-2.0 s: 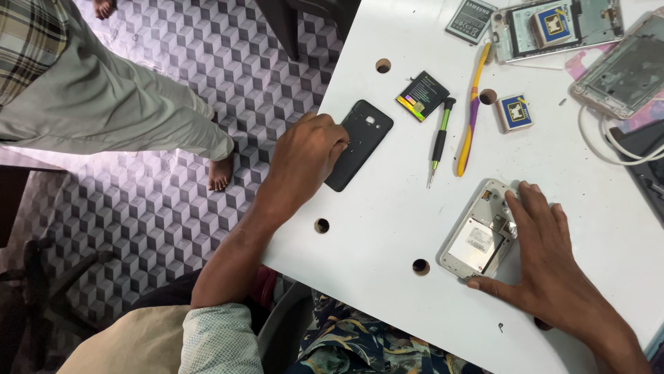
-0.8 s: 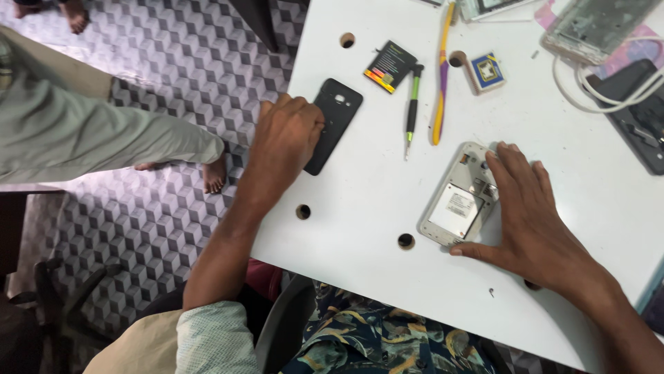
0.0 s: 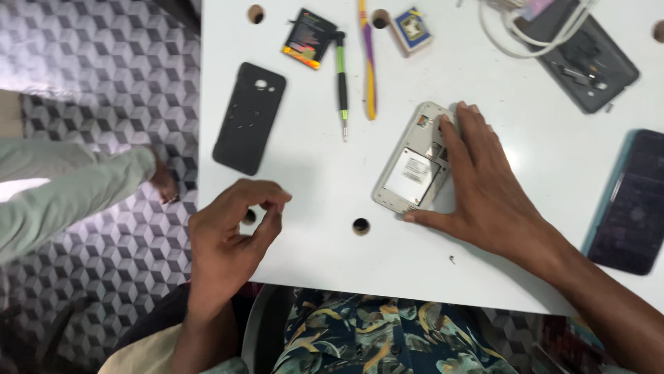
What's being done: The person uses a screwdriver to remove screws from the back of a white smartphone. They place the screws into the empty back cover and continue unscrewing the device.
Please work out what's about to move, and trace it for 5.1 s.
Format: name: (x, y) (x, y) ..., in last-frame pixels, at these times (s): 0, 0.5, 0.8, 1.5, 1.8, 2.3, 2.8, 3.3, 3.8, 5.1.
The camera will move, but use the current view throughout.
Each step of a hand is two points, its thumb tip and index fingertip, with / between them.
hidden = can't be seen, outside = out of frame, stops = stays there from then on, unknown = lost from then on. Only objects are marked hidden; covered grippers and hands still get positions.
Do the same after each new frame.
left hand: (279, 206)/(281, 194) (339, 194)/(350, 184) (342, 191)/(350, 184) (356, 194)/(361, 184) (373, 190)/(378, 180) (372, 191)/(378, 179) (374, 191)/(380, 178) (374, 192)/(378, 179) (379, 193)/(379, 177) (375, 199)/(382, 182)

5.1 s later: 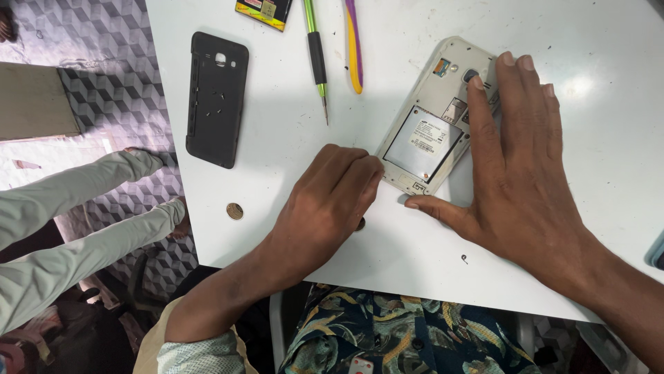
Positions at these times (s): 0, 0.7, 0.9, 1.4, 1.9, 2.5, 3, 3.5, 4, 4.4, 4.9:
green and black precision screwdriver: (315, 50) (315, 50) (315, 50) (315, 50) (315, 50) (315, 50) (315, 50) (315, 50) (315, 50) (319, 53) (267, 105)
left hand: (371, 188)/(377, 171) (360, 171)/(367, 157) (360, 174)/(370, 157) (364, 175)/(370, 165) (371, 179)/(380, 164) (374, 181)/(378, 164) (375, 183)/(375, 169) (372, 184)/(374, 169) (319, 142)/(318, 126) (335, 69)/(304, 29) (286, 127)/(194, 27)

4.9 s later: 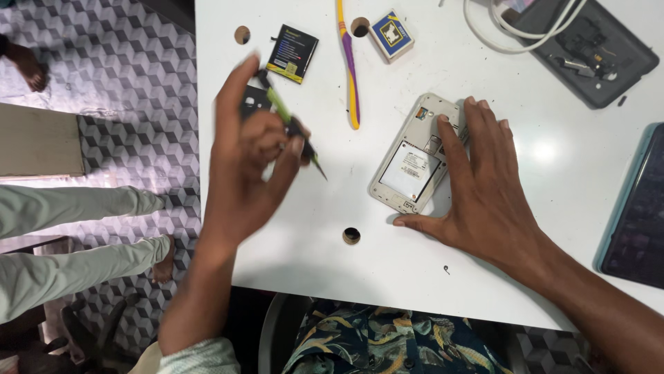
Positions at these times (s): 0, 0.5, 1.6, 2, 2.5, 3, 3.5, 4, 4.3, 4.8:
green and black precision screwdriver: (290, 123) (334, 167) (348, 184) (335, 175) (343, 177) (352, 184) (355, 185) stops
left hand: (301, 141)/(251, 68) (348, 189)/(302, 124) (366, 203)/(333, 177) (350, 186)/(306, 159) (356, 191)/(320, 157) (367, 198)/(340, 169) (370, 200)/(341, 172) (372, 200)/(350, 165) (368, 199)/(345, 163) (367, 196)/(343, 168)
right hand: (399, 232)/(443, 122) (400, 221)/(445, 116) (405, 214)/(447, 114) stops

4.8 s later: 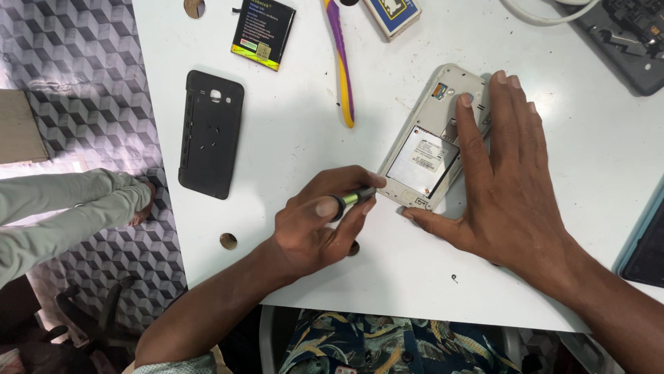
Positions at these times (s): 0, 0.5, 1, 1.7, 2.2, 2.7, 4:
green and black precision screwdriver: (357, 197) (366, 197) (365, 197) (372, 195) (375, 193) (363, 186) (377, 187)
left hand: (369, 207)/(339, 188) (389, 221)/(359, 189) (385, 202)/(380, 190) (393, 202)/(370, 191) (375, 204)/(378, 190) (363, 201)/(357, 177) (388, 219)/(375, 194)

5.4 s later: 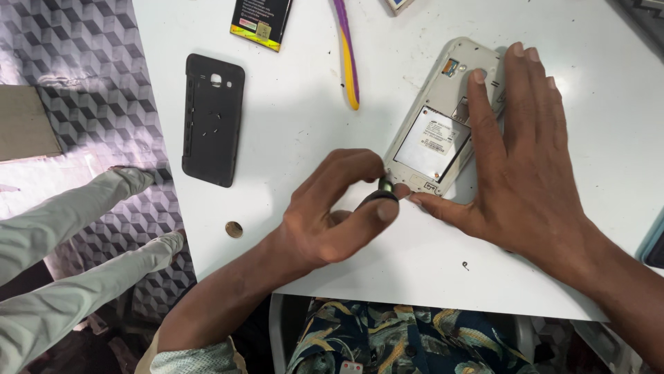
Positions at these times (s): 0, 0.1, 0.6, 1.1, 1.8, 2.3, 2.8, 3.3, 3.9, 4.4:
green and black precision screwdriver: (386, 185) (391, 189) (392, 201) (388, 201) (390, 189) (393, 200) (382, 191) (391, 199) (385, 194) (387, 200)
left hand: (395, 204)/(403, 194) (396, 219)/(400, 204) (394, 217)/(401, 222) (386, 222)/(393, 223) (409, 207)/(402, 195) (407, 226)/(406, 207) (403, 207)/(393, 193) (401, 230)/(393, 206) (391, 211)/(388, 166) (404, 234)/(391, 194)

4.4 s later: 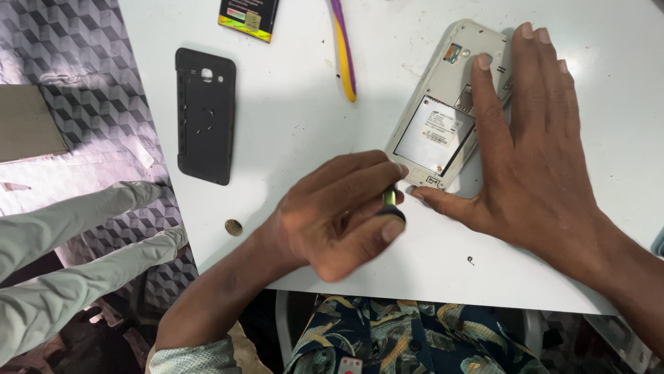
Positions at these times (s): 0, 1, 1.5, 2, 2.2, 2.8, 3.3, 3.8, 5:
green and black precision screwdriver: (390, 193) (392, 190) (389, 185) (363, 164) (198, 170) (136, 141) (183, 130) (190, 123) (402, 174)
left hand: (408, 228)/(395, 187) (400, 212)/(400, 203) (411, 204)/(412, 191) (371, 180)/(367, 151) (236, 168)/(64, 152) (161, 134)/(152, 133) (200, 120)/(193, 119) (204, 120)/(195, 119) (371, 202)/(402, 162)
right hand: (423, 199)/(479, 73) (425, 197)/(480, 69) (427, 198)/(481, 70) (427, 196)/(485, 65) (433, 196)/(492, 65) (432, 171)/(491, 48) (429, 175)/(492, 48) (429, 177)/(490, 52) (422, 196)/(490, 65)

